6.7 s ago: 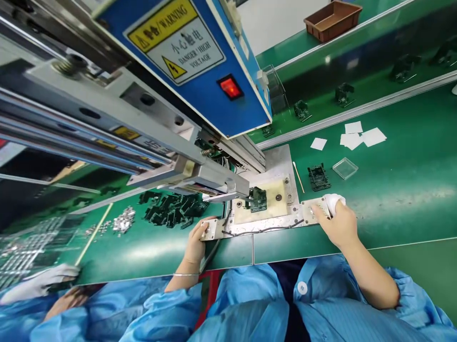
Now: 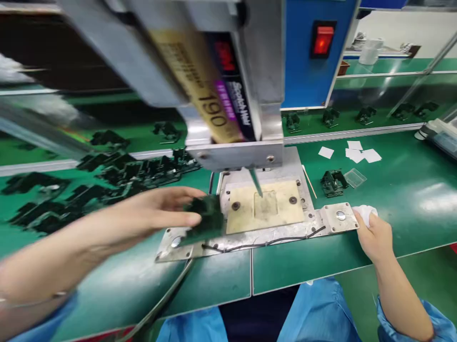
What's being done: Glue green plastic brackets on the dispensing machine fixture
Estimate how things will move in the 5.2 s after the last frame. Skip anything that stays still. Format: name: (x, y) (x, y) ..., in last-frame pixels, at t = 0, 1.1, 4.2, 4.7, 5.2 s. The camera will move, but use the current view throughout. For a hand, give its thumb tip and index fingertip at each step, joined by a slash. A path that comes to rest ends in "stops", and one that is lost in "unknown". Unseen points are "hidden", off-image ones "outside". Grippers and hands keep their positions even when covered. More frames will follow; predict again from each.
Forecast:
green plastic bracket: (205, 218) (267, 199) stops
left hand: (213, 208)/(214, 200) (261, 222)/(253, 174) (207, 196)/(211, 201) (205, 198)/(208, 204) (202, 199)/(204, 206)

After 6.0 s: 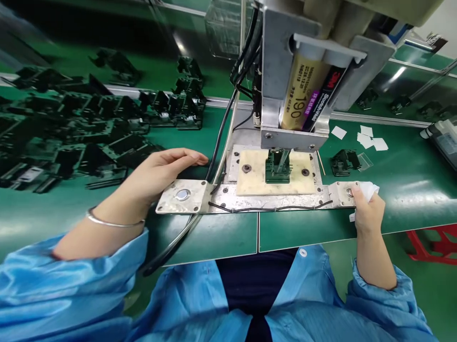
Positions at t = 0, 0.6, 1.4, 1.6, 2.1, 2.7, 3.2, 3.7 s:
left hand: (204, 157)/(203, 161) (205, 157)/(203, 162) (203, 157)/(204, 161) (203, 157)/(204, 162) (205, 156)/(206, 162) (200, 156)/(205, 162) (218, 159)/(214, 147) (288, 177)/(280, 162)

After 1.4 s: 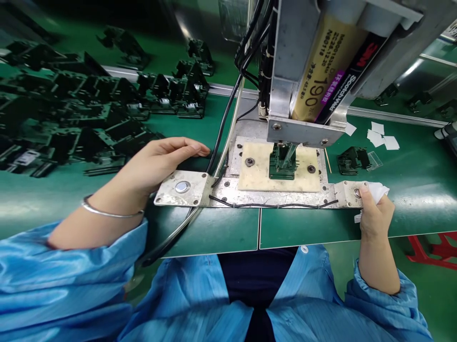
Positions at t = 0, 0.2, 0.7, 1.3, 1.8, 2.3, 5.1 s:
left hand: (204, 147)/(205, 152) (204, 148)/(206, 153) (206, 147)/(207, 153) (202, 147)/(206, 153) (220, 150)/(216, 138) (294, 173)/(286, 157) (245, 142)/(240, 133)

